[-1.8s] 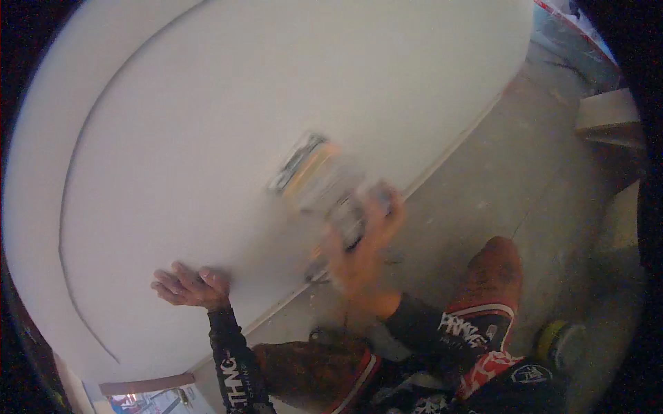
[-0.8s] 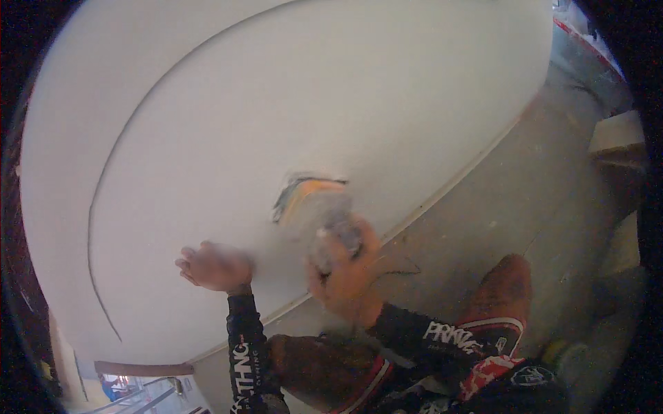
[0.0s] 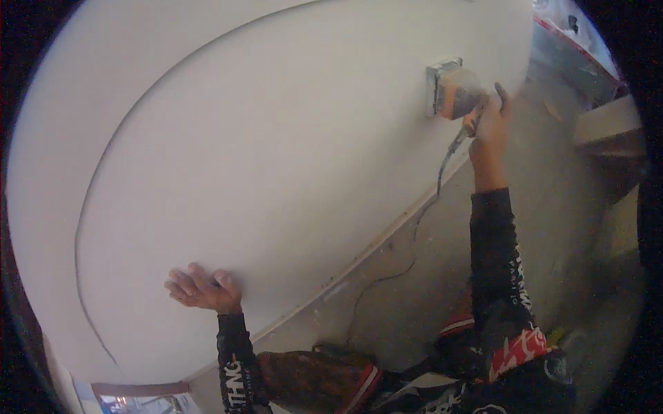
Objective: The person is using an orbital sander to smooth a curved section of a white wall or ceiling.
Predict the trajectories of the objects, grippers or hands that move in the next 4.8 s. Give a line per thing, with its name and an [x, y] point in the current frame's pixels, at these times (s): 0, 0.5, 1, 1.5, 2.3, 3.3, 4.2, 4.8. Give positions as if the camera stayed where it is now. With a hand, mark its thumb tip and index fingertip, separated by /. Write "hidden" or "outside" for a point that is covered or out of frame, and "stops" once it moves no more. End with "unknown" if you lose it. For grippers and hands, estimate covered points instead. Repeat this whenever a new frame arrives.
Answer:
orange and gray electric sander: [458, 93] [337, 205] [377, 133] [437, 126] [317, 196] [292, 273] [418, 184] [318, 258]
left hand: [214, 269]/[186, 260] [210, 262]/[182, 247] [213, 270]/[185, 262] [206, 284]/[182, 277] [192, 289]/[168, 286] [237, 280]/[214, 275] [235, 281]/[214, 279] [228, 287]/[206, 282]
right hand: [481, 90]/[478, 84] [332, 262]/[340, 228] [379, 166]/[411, 134] [461, 135]/[476, 119] [329, 221]/[358, 193] [286, 304]/[281, 302] [440, 199]/[459, 182] [316, 264]/[326, 257]

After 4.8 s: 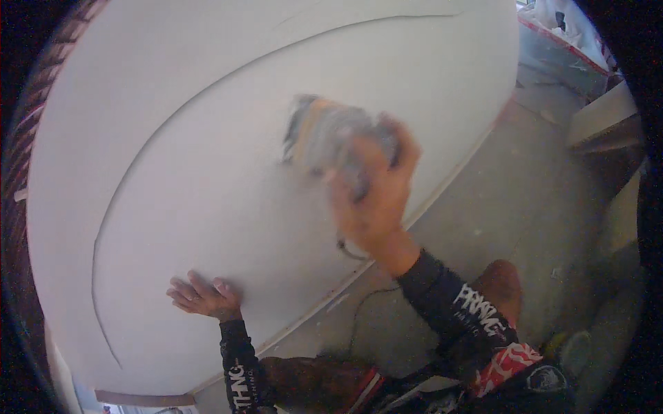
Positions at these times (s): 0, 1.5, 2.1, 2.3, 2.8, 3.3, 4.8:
orange and gray electric sander: [337, 142] [325, 127] [301, 132] [213, 216] [245, 132] [250, 124] [142, 114]
left hand: [212, 276]/[185, 266] [186, 288]/[161, 279] [189, 284]/[162, 275] [188, 284]/[160, 275] [168, 233]/[146, 208] [140, 109]/[150, 61] [81, 254]/[66, 229]
right hand: [334, 166]/[349, 127] [347, 125]/[372, 95] [321, 149]/[361, 105] [221, 243]/[214, 198] [257, 151]/[274, 107] [253, 143]/[296, 115] [145, 149]/[153, 96]

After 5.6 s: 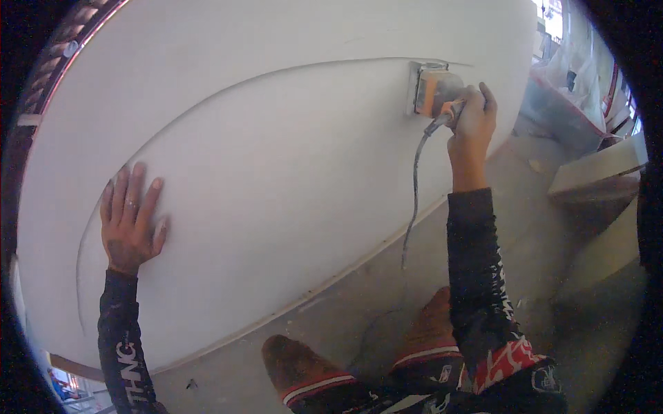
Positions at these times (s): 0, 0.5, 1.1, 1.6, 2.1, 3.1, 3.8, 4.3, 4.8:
orange and gray electric sander: [438, 94] [446, 97] [524, 124] [600, 132] [605, 115] hidden hidden hidden hidden
left hand: [157, 212]/[152, 176] [213, 177]/[225, 135] [385, 133]/[411, 100] [553, 125]/[561, 107] [593, 107]/[596, 95] unknown
right hand: [469, 89]/[474, 83] [479, 94]/[489, 87] [533, 134]/[549, 113] [608, 135]/[609, 128] [614, 118]/[613, 115] unknown

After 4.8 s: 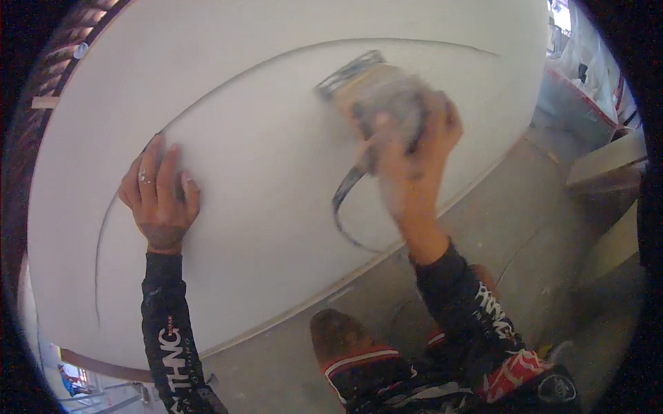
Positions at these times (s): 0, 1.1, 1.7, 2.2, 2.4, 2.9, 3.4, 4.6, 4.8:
orange and gray electric sander: [379, 100] [269, 210] [247, 261] [214, 300] [197, 316] [200, 331] [182, 344] [282, 300] [208, 338]
left hand: [176, 170]/[173, 144] [166, 246]/[157, 222] [146, 298]/[139, 280] [175, 319]/[167, 308] [172, 326]/[162, 317] [167, 329]/[159, 321] [165, 335]/[155, 329] [154, 328]/[145, 320] [145, 330]/[136, 324]
right hand: [382, 120]/[417, 85] [297, 252]/[266, 252] [282, 287]/[244, 292] [253, 326]/[214, 336] [238, 341]/[200, 351] [232, 346]/[203, 355] [215, 363]/[189, 370] [288, 315]/[304, 291] [221, 350]/[225, 348]

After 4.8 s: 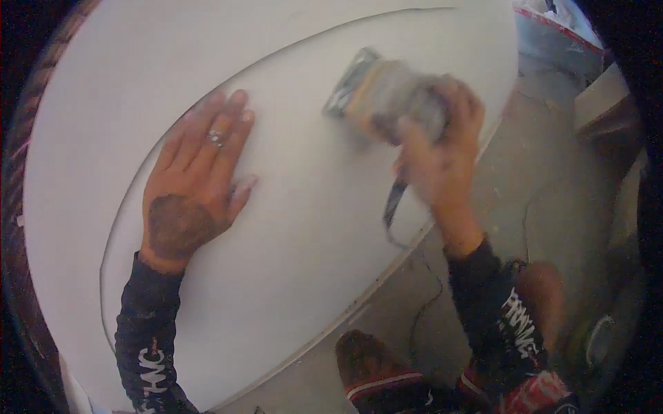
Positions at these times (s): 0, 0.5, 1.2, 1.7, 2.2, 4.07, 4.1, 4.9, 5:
orange and gray electric sander: [388, 99] [352, 157] [268, 300] [276, 277] [323, 232] [585, 102] [587, 105] [563, 136] [533, 178]
left hand: [235, 175]/[243, 114] [185, 251]/[168, 212] [173, 277]/[165, 246] [191, 313]/[164, 292] [220, 327]/[200, 297] [536, 142]/[544, 121] [535, 141]/[543, 120] [489, 192]/[488, 176] [432, 237]/[415, 235]
right hand: [406, 123]/[427, 82] [371, 188]/[379, 148] [283, 335]/[262, 336] [287, 298]/[284, 277] [341, 236]/[369, 204] [585, 116]/[593, 93] [586, 123]/[594, 100] [564, 159]/[573, 138] [535, 195]/[545, 177]

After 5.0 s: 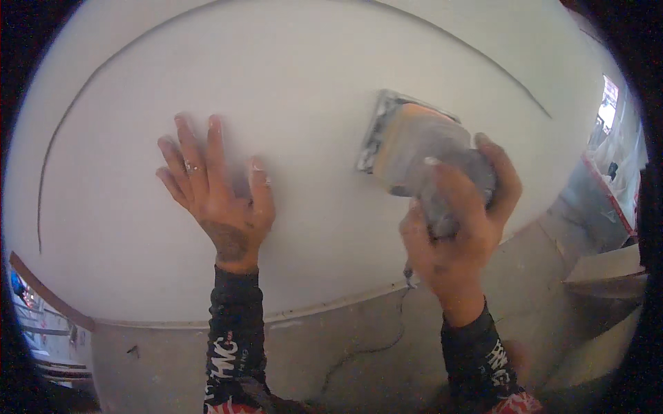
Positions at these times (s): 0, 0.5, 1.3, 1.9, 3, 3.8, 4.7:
orange and gray electric sander: [425, 157] [176, 113] [416, 134] [421, 143] [345, 123] [227, 113] [354, 124]
left hand: [253, 156]/[215, 114] [164, 178]/[139, 151] [161, 163]/[132, 143] [144, 177]/[117, 161] [152, 160]/[127, 142] [140, 164]/[116, 145] [141, 166]/[119, 151]
right hand: [430, 201]/[441, 155] [168, 172]/[157, 141] [432, 149]/[454, 125] [428, 159]/[440, 140] [350, 138]/[351, 113] [228, 146]/[214, 119] [365, 138]/[364, 112]

